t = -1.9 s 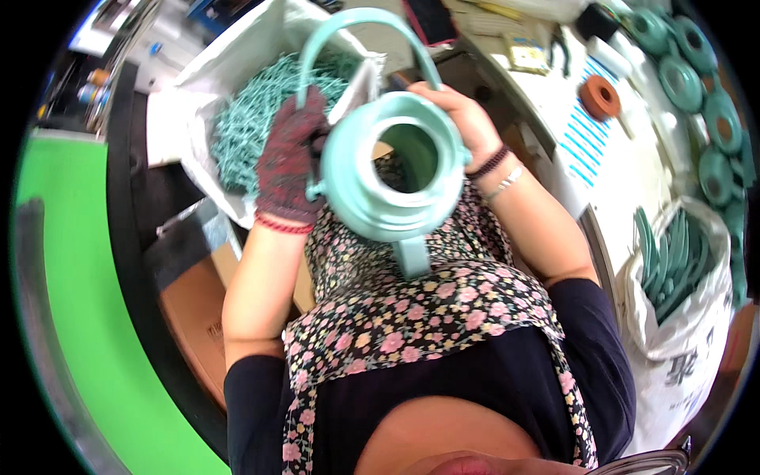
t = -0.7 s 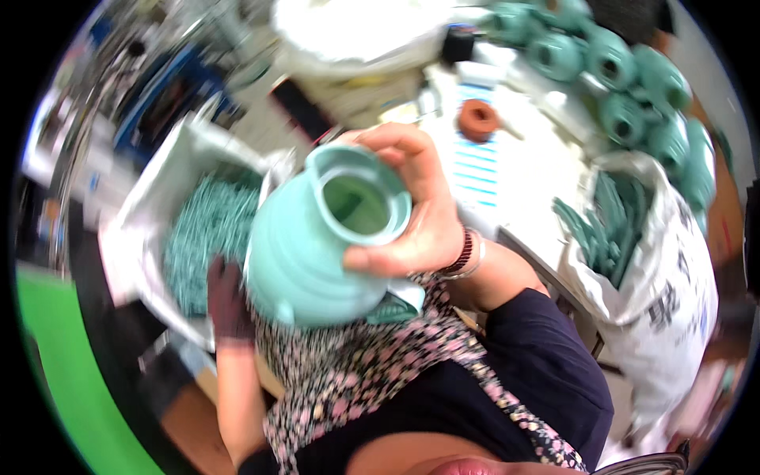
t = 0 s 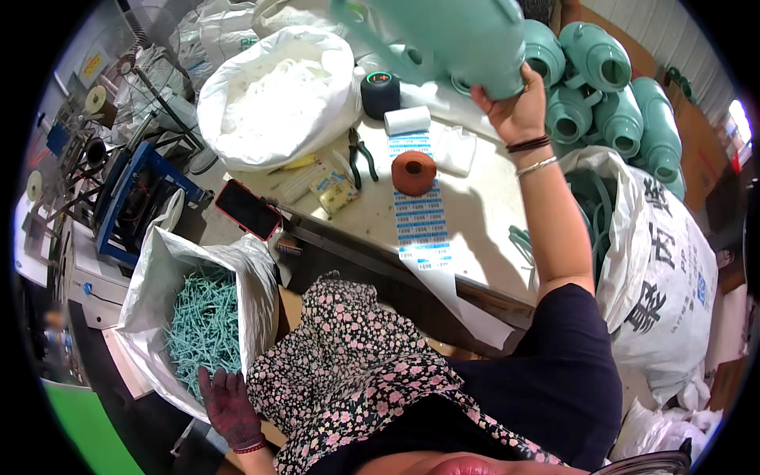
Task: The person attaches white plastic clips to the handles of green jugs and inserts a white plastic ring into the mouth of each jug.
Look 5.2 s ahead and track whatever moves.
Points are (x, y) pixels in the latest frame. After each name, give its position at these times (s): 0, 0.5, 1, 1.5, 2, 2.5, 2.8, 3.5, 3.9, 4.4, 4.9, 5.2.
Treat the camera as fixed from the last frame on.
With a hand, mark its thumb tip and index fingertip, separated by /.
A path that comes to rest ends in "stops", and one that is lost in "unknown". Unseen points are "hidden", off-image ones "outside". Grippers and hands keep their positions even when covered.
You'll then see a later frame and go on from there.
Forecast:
green plastic jug: (451, 33) outside (496, 13) (496, 13) hidden hidden hidden hidden hidden hidden hidden hidden
left hand: (208, 391)/(200, 365) (212, 416)/(207, 399) (265, 399)/(246, 390) (273, 417)/(270, 416) (277, 433)/(275, 432) (239, 338)/(225, 329) (212, 377)/(202, 363) (258, 327)/(251, 323) (234, 352)/(235, 342) (261, 467)/(264, 464) (252, 446)/(253, 444) outside
right hand: (519, 63)/(493, 56) (538, 5)/(538, 25) (396, 135)/(397, 126) (331, 320)/(317, 299) (331, 318)/(318, 300) (355, 318)/(344, 296) (358, 320)/(351, 296) (352, 327)/(342, 305) (349, 323)/(340, 302) (343, 305)/(337, 285) (349, 290)/(342, 271) (352, 293)/(345, 273)

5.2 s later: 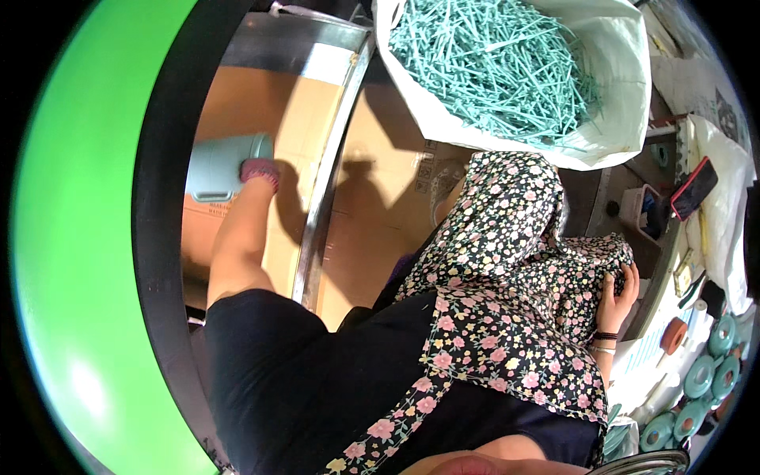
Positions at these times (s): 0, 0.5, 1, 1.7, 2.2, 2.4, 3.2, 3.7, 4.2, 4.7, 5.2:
green plastic jug: (226, 166) (346, 124) (637, 284) (657, 265) (645, 254) (644, 252) (660, 304) (650, 186) (625, 347) (637, 33) (630, 4)
small blue and white sticker: hidden hidden hidden (630, 349) (641, 268) (640, 267) (585, 328) hidden hidden hidden hidden
left hand: (271, 172)/(269, 171) (330, 178)/(313, 143) (560, 301)/(596, 264) (602, 316)/(607, 279) (581, 304)/(594, 269) (572, 311)/(595, 275) (533, 382)/(604, 319) outside (585, 257)/(627, 215) (615, 27)/outside unknown
right hand: (610, 276)/(624, 265) (551, 255)/(571, 226) (621, 315)/(621, 303) (626, 352)/(631, 349) (640, 276)/(648, 276) (641, 272)/(649, 274) (655, 290)/(636, 259) (617, 274)/(649, 242) (612, 374)/(644, 348) (719, 304)/(728, 294) (742, 256)/(738, 259)

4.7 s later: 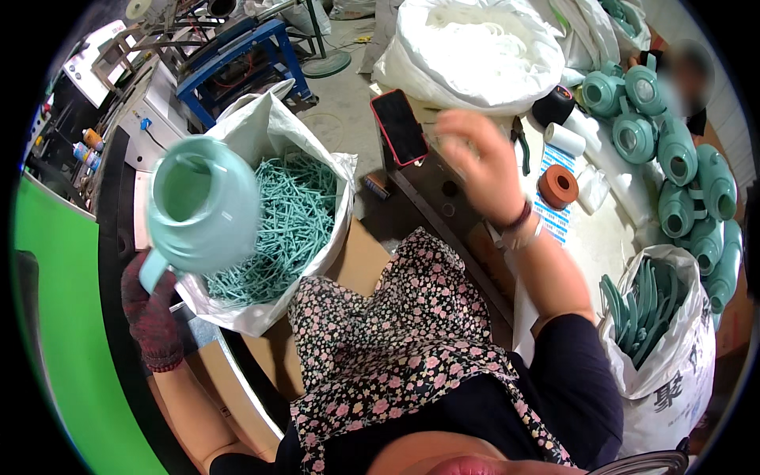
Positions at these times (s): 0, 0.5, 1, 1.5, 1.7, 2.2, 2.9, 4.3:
green plastic jug: (204, 208) (177, 225) (377, 354) (415, 354) (416, 350) (422, 362) (376, 343) (380, 341)
white plastic ring: hidden hidden (399, 298) (426, 364) (426, 358) hidden hidden hidden
left hand: (163, 287)/(143, 263) (147, 314)/(129, 292) (369, 405)/(340, 329) (393, 399)/(414, 362) (392, 401)/(391, 363) (410, 390)/(413, 342) (351, 390)/(362, 364) (316, 183)/(327, 165)
right hand: (444, 152)/(440, 132) (489, 60)/(498, 64) (423, 330)/(414, 302) (473, 397)/(475, 387) (473, 378)/(471, 368) (466, 392)/(449, 383) (437, 389)/(419, 365) (421, 170)/(412, 158)

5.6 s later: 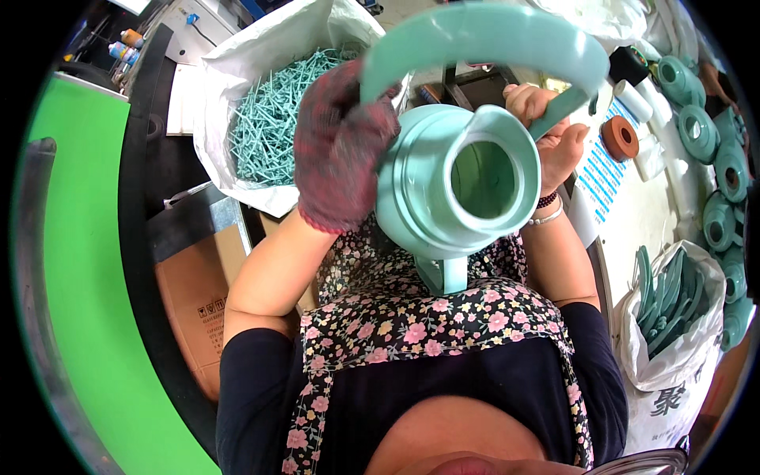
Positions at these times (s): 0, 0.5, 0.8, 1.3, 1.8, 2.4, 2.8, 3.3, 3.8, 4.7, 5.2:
green plastic jug: (451, 180) (459, 197) (564, 182) (588, 130) hidden (712, 89) (712, 89) (712, 89) hidden hidden hidden
curved green carrying handle: (487, 33) outside (490, 36) (447, 126) hidden hidden hidden hidden hidden hidden hidden
left hand: (396, 113)/(385, 63) (389, 74)/(395, 70) (330, 105)/(348, 97) (266, 153)/(309, 135) (272, 157)/(289, 145) (309, 195)/(300, 183) (336, 192)/(317, 179) (323, 194)/(305, 184) (330, 190)/(316, 184) stops
right hand: (581, 117)/(530, 119) (468, 216)/(555, 106) (457, 247)/(514, 158) (598, 79)/(582, 62) unknown

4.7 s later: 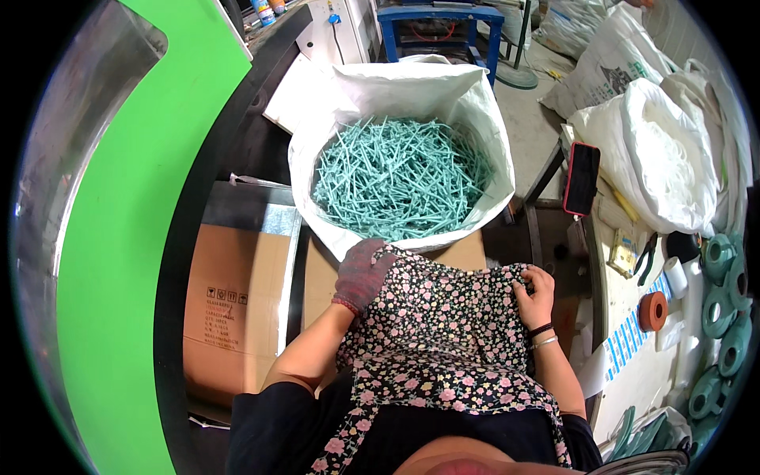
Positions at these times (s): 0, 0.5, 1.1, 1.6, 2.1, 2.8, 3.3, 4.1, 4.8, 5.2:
left hand: (391, 260)/(380, 245) (391, 260)/(378, 245) (388, 260)/(377, 247) (327, 272)/(316, 265) (284, 324)/(285, 324) (288, 335)/(291, 333) (276, 330)/(276, 318) (257, 302)/(264, 305) (281, 336)/(271, 316) (248, 339)/(243, 329)
right hand: (517, 285)/(524, 276) (514, 284)/(521, 276) (511, 293)/(517, 280) (524, 286)/(528, 277) (528, 281)/(531, 273) (527, 278)/(530, 270) (530, 280)/(533, 271) (544, 286)/(549, 277) (570, 288)/(575, 279) (573, 288)/(578, 278)

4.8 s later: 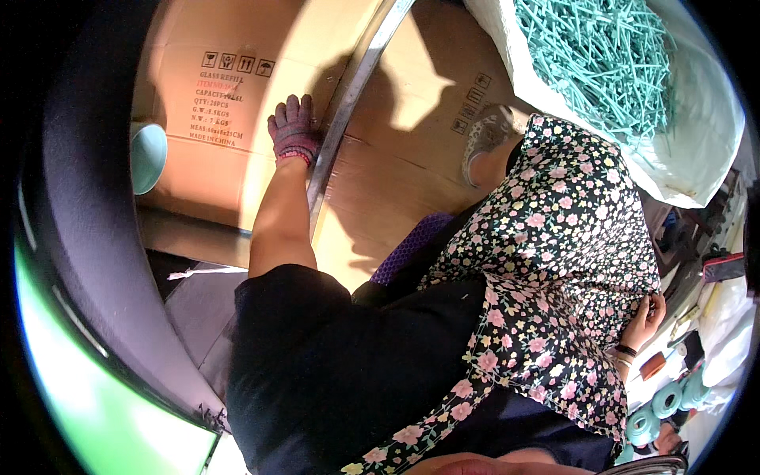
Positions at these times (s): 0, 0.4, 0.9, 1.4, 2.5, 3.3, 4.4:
green plastic jug: (147, 158) (147, 158) (171, 191) (364, 169) (627, 393) hidden (633, 373)
left hand: (315, 126)/(308, 96) (262, 126)/(256, 109) (165, 171)/(174, 155) (243, 177)/(263, 134) (596, 353)/(625, 274) unknown
right hand: (648, 299)/(654, 294) (649, 302)/(656, 297) (645, 291)/(650, 288) (636, 267)/(648, 258) (583, 399)/(612, 376) (742, 296)/(746, 290) (628, 440)/(638, 437)

